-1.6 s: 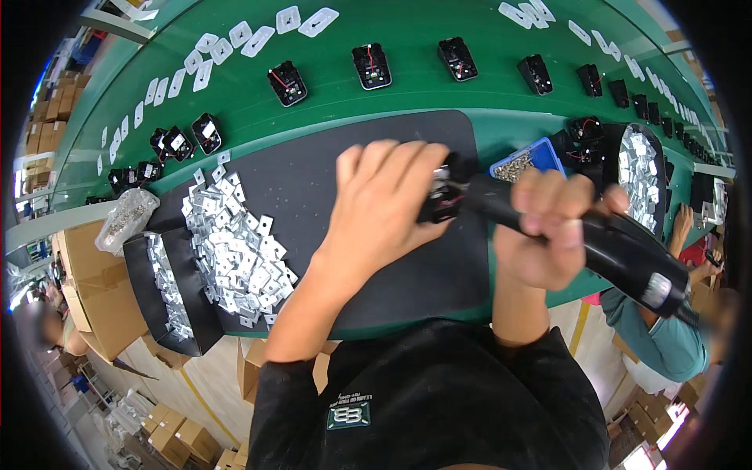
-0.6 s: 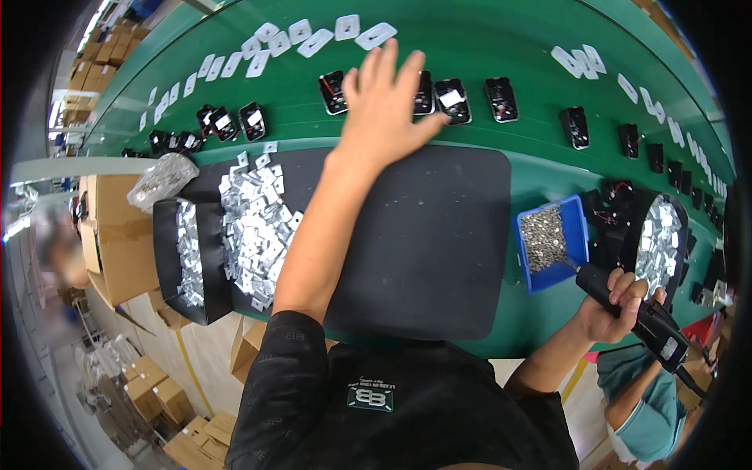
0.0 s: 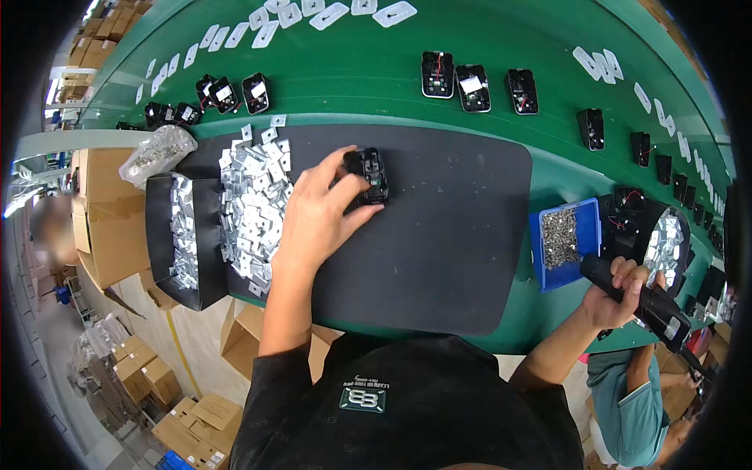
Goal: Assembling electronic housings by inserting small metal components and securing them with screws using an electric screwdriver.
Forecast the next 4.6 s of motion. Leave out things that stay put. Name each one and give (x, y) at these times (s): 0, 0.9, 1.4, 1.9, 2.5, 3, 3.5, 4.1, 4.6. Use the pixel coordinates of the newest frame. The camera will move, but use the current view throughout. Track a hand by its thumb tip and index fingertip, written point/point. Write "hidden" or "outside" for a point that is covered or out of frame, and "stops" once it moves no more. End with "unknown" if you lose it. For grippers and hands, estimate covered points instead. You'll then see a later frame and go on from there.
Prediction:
black electric screwdriver: (638, 301) (641, 323) (637, 311) (632, 312) (624, 320) (620, 320) (601, 315) (589, 308) (586, 309)
black electronic housing: (368, 175) (401, 203) (401, 203) (400, 201) (411, 200) stops
small square metal plate: hidden (269, 153) (392, 205) (408, 195) (423, 198) stops
left hand: (368, 205)/(360, 179) (276, 160)/(271, 145) (377, 207)/(373, 198) (390, 192)/(379, 174) (499, 286)/(509, 261) (493, 285)/(493, 272) (471, 284)/(472, 272) (468, 283)/(465, 270) (465, 286)/(462, 271)
right hand: (635, 285)/(660, 270) (646, 322)/(668, 303) (643, 311)/(665, 288) (639, 316)/(667, 287) (633, 349)/(677, 299) (616, 353)/(660, 310) (585, 351)/(631, 312) (588, 343)/(638, 297) (589, 346)/(642, 302)

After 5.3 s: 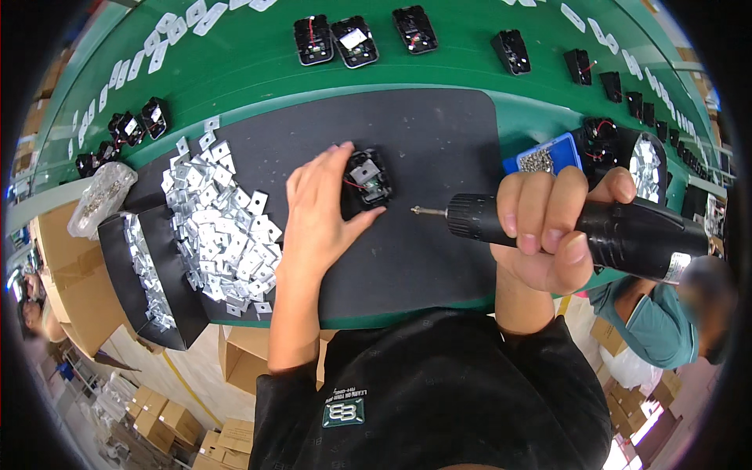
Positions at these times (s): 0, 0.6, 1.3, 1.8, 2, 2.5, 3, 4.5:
black electric screwdriver: (582, 229) (551, 200) (576, 197) (632, 236) (626, 217) (624, 222) (638, 240) (647, 257)
black electronic housing: (367, 180) (393, 190) (398, 187) (254, 107) (210, 87) stops
black electronic housing: (313, 40) (313, 40) (313, 40) (313, 40) (288, 49) (367, 194) stops
small square metal plate: hidden hidden hidden hidden hidden hidden (264, 202) (421, 179)
left hand: (373, 215)/(348, 143) (396, 218)/(389, 159) (391, 214)/(388, 153) (275, 82)/(256, 14) (299, 75)/(288, 25) (372, 228)/(361, 217) (268, 212)/(254, 198) (419, 214)/(424, 179)
right hand: (569, 254)/(630, 163) (464, 189)/(524, 132) (529, 194)/(587, 120) (624, 218)/(652, 202) (612, 193)/(638, 181) (616, 202)/(642, 185) (642, 234)/(662, 214) (647, 258)/(675, 226)

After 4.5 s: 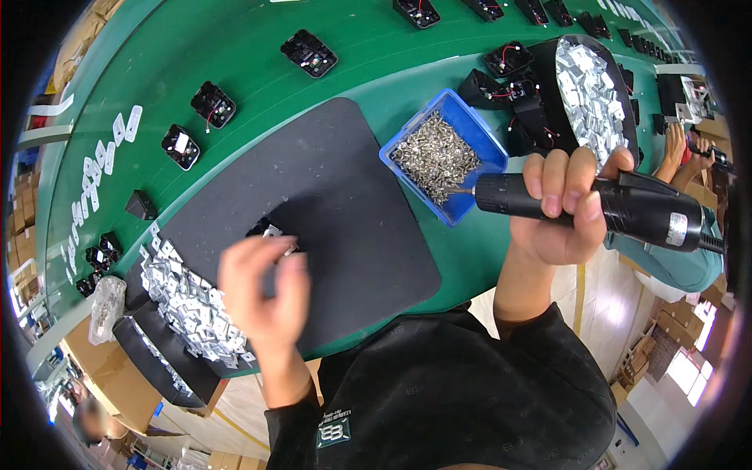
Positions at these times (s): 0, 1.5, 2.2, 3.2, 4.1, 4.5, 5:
black electric screwdriver: (591, 203) (440, 234) (384, 187) (597, 187) (582, 163) (599, 168) (601, 180)
black electronic housing: (270, 239) (289, 232) (299, 230) (256, 173) (202, 106) stops
black electronic housing: (213, 105) (213, 105) (213, 105) (213, 105) (278, 237) (288, 238) (288, 238)
small square metal plate: (271, 231) (271, 231) (271, 231) (244, 170) (203, 103) stops
left hand: (297, 257)/(277, 231) (312, 252)/(260, 203) (324, 243)/(283, 193) (293, 182)/(243, 135) (307, 258)/(264, 198) (161, 278)/(152, 260) (177, 288)/(169, 282)
right hand: (589, 207)/(625, 140) (353, 251)/(408, 111) (304, 200)/(337, 117) (592, 175)/(628, 116) (566, 146)/(590, 118) (602, 157)/(619, 126) (600, 168)/(618, 129)

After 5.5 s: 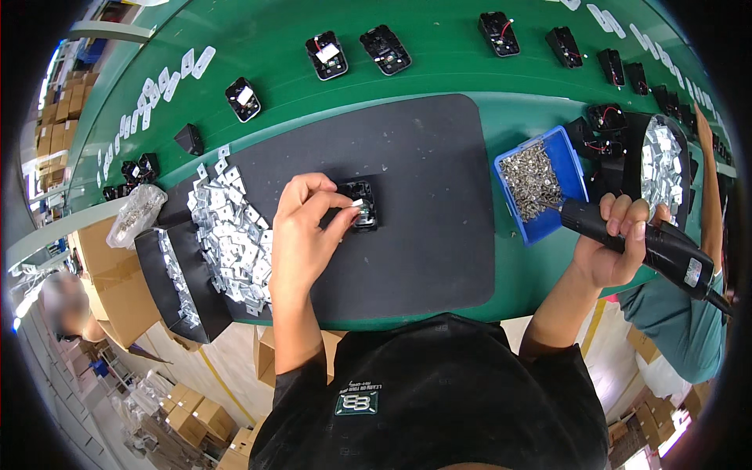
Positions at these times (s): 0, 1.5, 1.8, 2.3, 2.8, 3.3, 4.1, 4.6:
black electric screwdriver: (639, 241) (663, 284) (661, 280) (663, 284) (665, 276) (663, 270) (531, 255) (484, 223)
black electronic housing: (357, 206) (357, 206) (357, 206) (357, 206) (357, 206) (357, 206) (357, 206) (382, 208)
small square metal plate: (356, 203) (373, 197) stops
left hand: (351, 212)/(344, 201) (532, 222)/(547, 203) (535, 226)/(550, 204) (535, 225)/(544, 213) (537, 218)/(546, 209) (546, 227)/(554, 211) (380, 236)/(343, 167) (398, 227)/(373, 169)
right hand: (636, 229)/(662, 201) (667, 306)/(704, 264) (662, 294)/(695, 251) (656, 295)/(690, 251) (660, 275)/(690, 234) (661, 268)/(690, 228) (463, 241)/(545, 187) (408, 206)/(466, 152)

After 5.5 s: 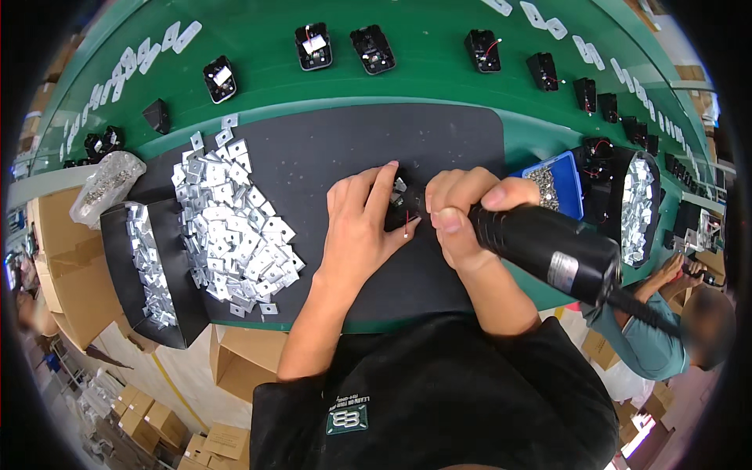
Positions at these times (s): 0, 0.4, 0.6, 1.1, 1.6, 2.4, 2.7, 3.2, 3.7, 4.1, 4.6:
black electric screwdriver: (523, 235) (633, 262) (623, 248) (628, 247) (627, 237) (633, 246) (630, 246) (631, 254) (632, 256) (636, 277) (633, 283)
black electronic housing: (399, 202) (425, 121) (424, 65) stops
black electronic housing: (372, 49) (372, 49) (369, 59) (360, 85) (393, 195) (393, 195) (393, 195) (393, 195) (400, 183) (441, 179) (441, 179)
small square metal plate: (399, 186) (422, 111) (420, 60) stops
small square metal plate: hidden hidden hidden hidden hidden (328, 186) (327, 190) (394, 191) (404, 175) (452, 175) (452, 175)
small silver screw: hidden hidden hidden hidden hidden hidden hidden hidden hidden (557, 245) (538, 259)
left hand: (403, 221)/(397, 166) (417, 151)/(419, 85) (415, 95)/(415, 24) (366, 119)/(356, 55) (247, 146)/(231, 124) (315, 200)/(313, 187) (325, 199)/(314, 190) (378, 201)/(372, 191) (392, 175)/(385, 144) (484, 251)/(503, 208) (507, 259)/(519, 248)
right hand: (433, 215)/(487, 195) (635, 251)/(666, 235) (618, 227)/(642, 222) (626, 233)/(649, 220) (623, 221)/(645, 205) (632, 233)/(655, 215) (631, 236)/(652, 217) (629, 243)/(652, 222) (634, 253)/(656, 228) (649, 298)/(674, 260) (653, 306)/(677, 263)

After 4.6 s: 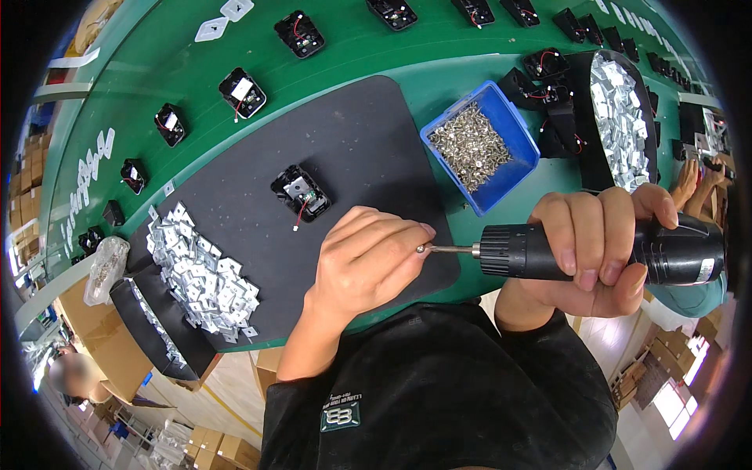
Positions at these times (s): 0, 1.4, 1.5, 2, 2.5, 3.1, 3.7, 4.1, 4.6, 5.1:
black electric screwdriver: (603, 251) (526, 212) (499, 194) (424, 169) (412, 191) (634, 252) (571, 399) (524, 412) (517, 407) (528, 411)
black electronic housing: (301, 193) (301, 193) (301, 193) (323, 196) (324, 197) (328, 145) (305, 51) stops
black electronic housing: (300, 34) (300, 34) (300, 34) (300, 34) (300, 34) (300, 34) (267, 49) (267, 84) (311, 195) (311, 195)
small square metal plate: (297, 187) (297, 187) (297, 187) (297, 187) (297, 187) (320, 131) (316, 45) hidden hidden hidden
small silver screw: (421, 249) (347, 217) (319, 203) hidden hidden hidden hidden hidden hidden hidden
left hand: (421, 246)/(425, 230) (347, 243)/(305, 188) (332, 233)/(284, 165) (342, 220)/(322, 160) (338, 222)/(320, 163) (337, 165)/(321, 101) (292, 63)/(252, 17) (293, 106)/(263, 75) (183, 188)/(167, 173) (176, 187)/(170, 181)
right hand: (644, 289)/(681, 200) (540, 261)/(608, 116) (492, 228)/(577, 75) (338, 181)/(388, 102) (324, 203)/(361, 161) (638, 312)/(707, 212) (563, 442)/outside (536, 451)/outside (522, 447)/outside (534, 447)/outside

